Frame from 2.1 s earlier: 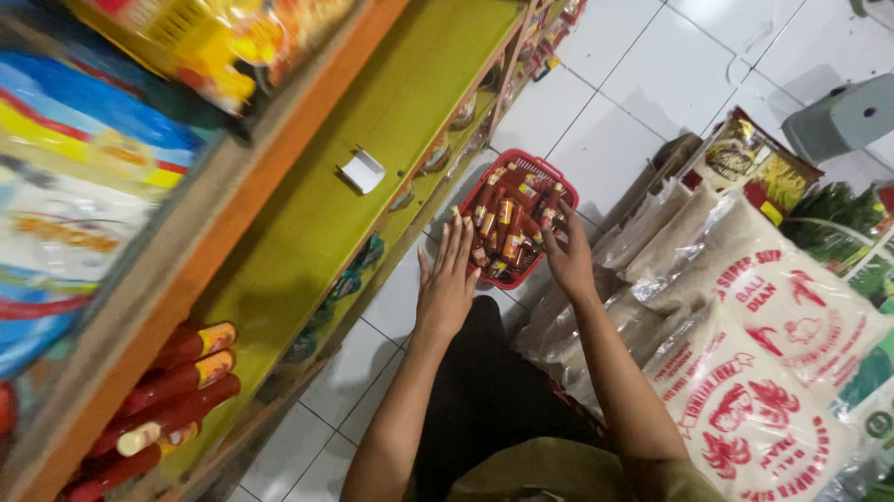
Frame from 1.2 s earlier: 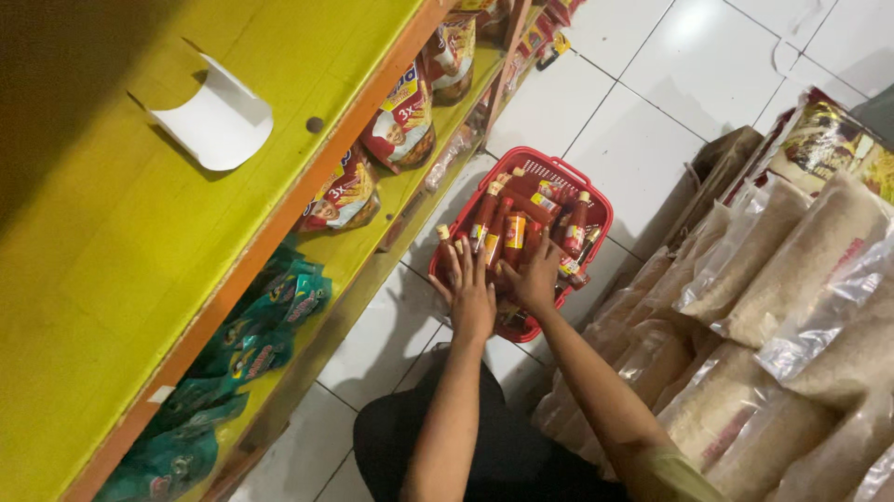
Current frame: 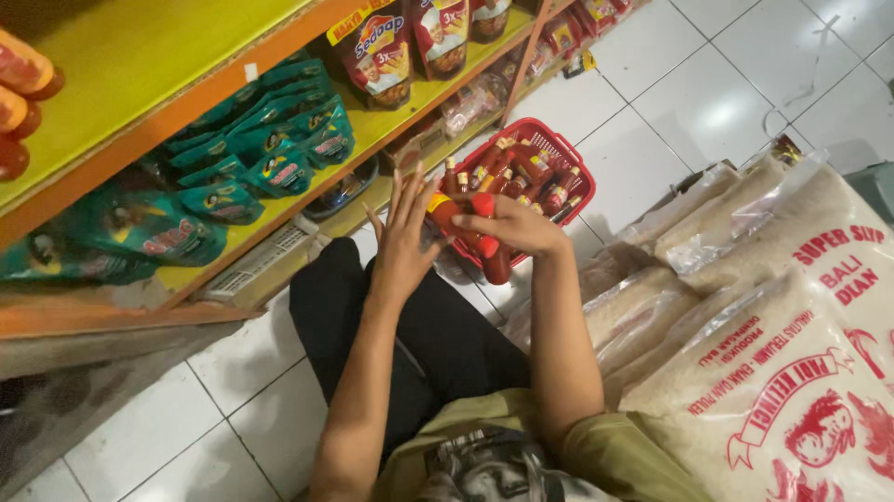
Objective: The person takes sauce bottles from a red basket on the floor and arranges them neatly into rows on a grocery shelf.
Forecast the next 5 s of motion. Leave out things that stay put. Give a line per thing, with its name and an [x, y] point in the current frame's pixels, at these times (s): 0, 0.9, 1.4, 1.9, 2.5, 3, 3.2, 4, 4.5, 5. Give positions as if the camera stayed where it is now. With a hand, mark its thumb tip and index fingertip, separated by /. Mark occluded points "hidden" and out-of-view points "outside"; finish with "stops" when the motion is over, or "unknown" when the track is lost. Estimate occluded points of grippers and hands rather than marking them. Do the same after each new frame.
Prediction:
red-capped chili sauce bottle: [482, 248] [359, 280] outside outside outside outside outside outside hidden hidden
red-capped chili sauce bottle: [455, 213] [186, 374] hidden outside hidden hidden outside hidden hidden hidden
left hand: [448, 243]/[434, 179] [373, 323]/[346, 251] [106, 330]/[71, 312] [127, 381]/[105, 339] [169, 283]/[47, 262] [121, 175]/outside [107, 121]/outside [122, 90]/[19, 30] outside outside
right hand: [459, 222]/[447, 205] [348, 191]/[329, 195] outside [60, 38]/outside [75, 333]/[86, 265] outside [97, 6]/outside [30, 49]/outside outside [7, 106]/[14, 62]

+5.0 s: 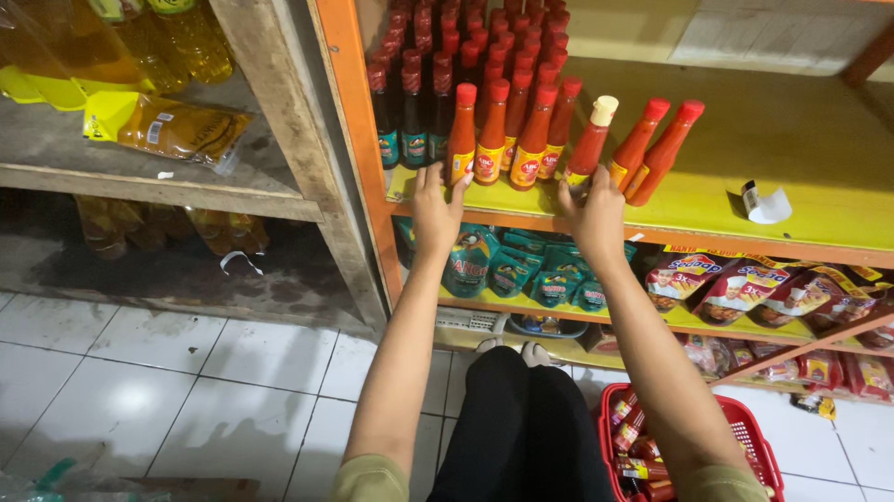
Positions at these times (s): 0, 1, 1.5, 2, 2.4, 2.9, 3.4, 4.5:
cream-capped dark sauce bottle: [588, 145] [644, 112] stops
red-capped chili sauce bottle: [532, 138] [554, 146] [570, 143] [597, 142] [622, 141] [635, 135] [660, 201] [660, 201]
red-capped chili sauce bottle: [559, 130] [559, 130] [559, 130] [559, 130] [559, 130] [590, 135] [608, 135] [608, 137]
right hand: [561, 182]/[583, 172] [531, 185]/[555, 185] [547, 181]/[571, 181] [571, 178]/[602, 165] [580, 172]/[628, 157] [564, 166]/[610, 133] [568, 171]/[619, 140] [528, 147]/[553, 124]

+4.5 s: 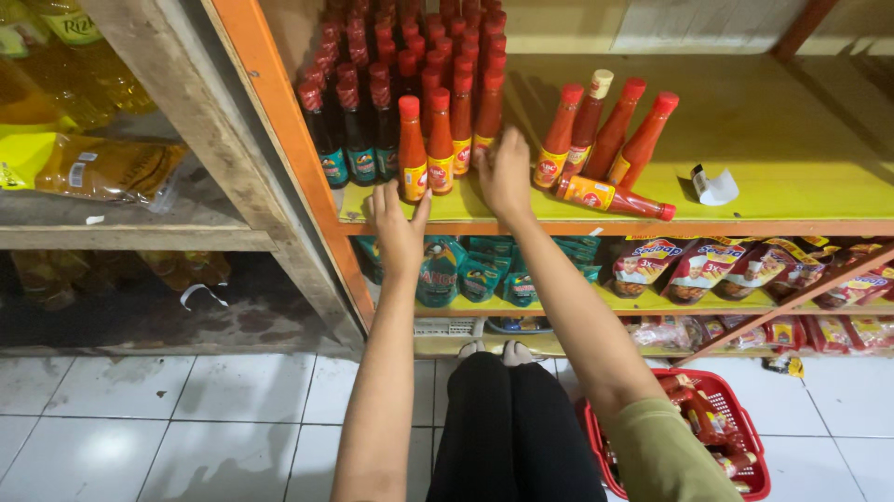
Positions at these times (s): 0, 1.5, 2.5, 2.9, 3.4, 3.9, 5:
red-capped chili sauce bottle: [412, 151] [410, 149] [413, 150] [407, 149] [436, 144] [467, 139] [473, 138]
red-capped chili sauce bottle: [440, 142] [440, 142] [440, 141] [432, 118] stops
left hand: [428, 193]/[399, 180] [428, 193]/[400, 178] [427, 194]/[400, 179] [426, 193]/[396, 180] [452, 188]/[422, 181] [481, 186]/[446, 168] [482, 178]/[447, 140]
right hand: [481, 149]/[502, 124] [455, 159]/[478, 144] [433, 175]/[453, 148] [493, 169]/[511, 145] [494, 170]/[510, 140] [486, 172]/[504, 151] [491, 171]/[506, 144]

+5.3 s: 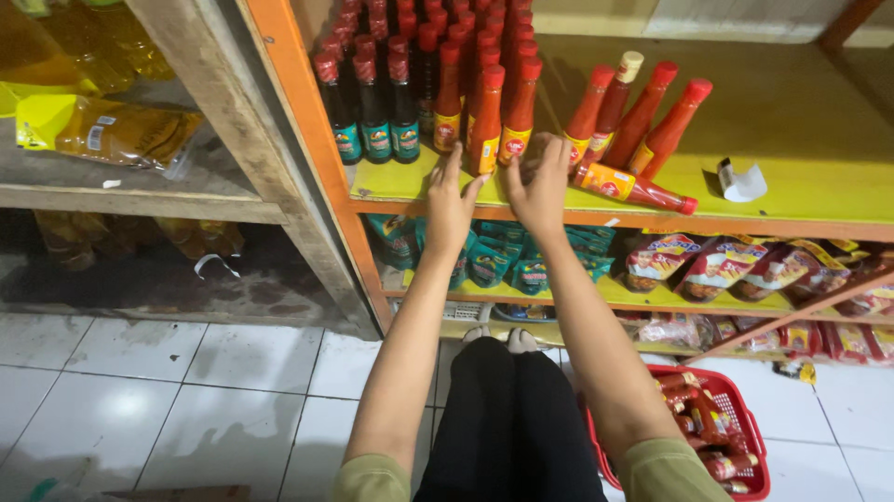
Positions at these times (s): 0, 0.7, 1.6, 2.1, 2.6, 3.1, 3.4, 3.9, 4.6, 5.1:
red-capped chili sauce bottle: [637, 116] [637, 116] [421, 145] [450, 121] [449, 117] stops
red-capped chili sauce bottle: [631, 188] [628, 191] [623, 190] [563, 215] [545, 187] [559, 179] [564, 154] [538, 135] [531, 132] [532, 130]
left hand: [483, 178]/[454, 142] [595, 231]/[596, 172] [446, 172]/[413, 142] [462, 157]/[431, 122] [470, 156]/[435, 131] [490, 167]/[464, 146] [482, 170]/[463, 149] [482, 170]/[463, 156] [479, 169]/[461, 148] [478, 168]/[465, 160]
right hand: [513, 157]/[536, 138] [655, 221]/[657, 193] [595, 221]/[591, 183] [523, 237]/[527, 221] [508, 207]/[530, 178] [521, 201]/[559, 168] [532, 182]/[568, 149] [517, 165]/[545, 130] [504, 164]/[530, 137] [497, 162]/[517, 141]

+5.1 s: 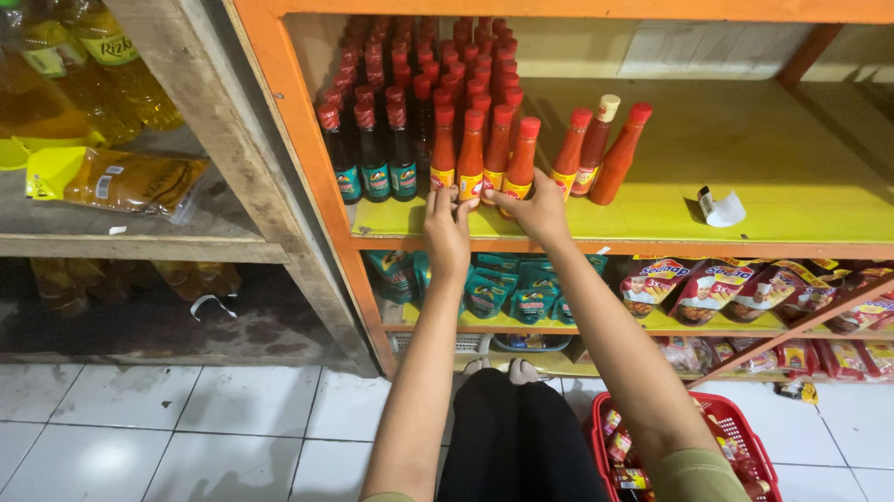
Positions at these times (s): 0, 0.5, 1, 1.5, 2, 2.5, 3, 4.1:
left hand: [471, 200]/[458, 193] [472, 195]/[458, 183] [467, 193]/[448, 175] [458, 191]/[422, 157] [450, 187]/[425, 180] [445, 187]/[425, 182] [446, 188]/[421, 174] [499, 184]/[483, 167]
right hand: [488, 194]/[506, 175] [491, 193]/[509, 175] [489, 192]/[508, 170] [487, 193]/[505, 169] [490, 193]/[506, 167] [484, 193]/[508, 170] [497, 195]/[529, 176] [507, 192]/[536, 170]

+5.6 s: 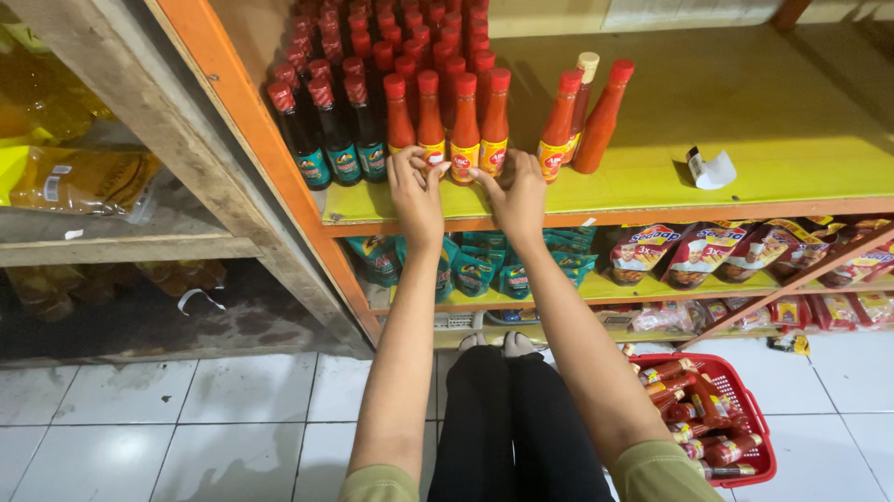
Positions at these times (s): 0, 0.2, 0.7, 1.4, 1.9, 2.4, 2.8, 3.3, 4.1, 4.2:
red-capped chili sauce bottle: [601, 119] [601, 119] [601, 119] [601, 119] [601, 119] [601, 119] [601, 119] [601, 119] [610, 128] [609, 148]
red-capped chili sauce bottle: [557, 127] [557, 127] [557, 127] [557, 127] [557, 127] [548, 133] [417, 157] [392, 153] [405, 151] [405, 151]
left hand: [444, 162]/[423, 154] [456, 166]/[431, 163] [465, 175]/[439, 172] [462, 171]/[439, 173] [462, 173]/[440, 171] [452, 173]/[440, 170] [427, 193]/[401, 176] [403, 187]/[378, 174] [538, 229]/[512, 187] [539, 227]/[516, 183]
right hand: [473, 172]/[503, 158] [469, 173]/[504, 158] [483, 167]/[500, 159] [481, 167]/[498, 150] [479, 166]/[501, 149] [528, 171]/[550, 154] [422, 198]/[434, 178] [407, 208]/[420, 183] [572, 120]/[589, 108] [574, 131]/[581, 121]

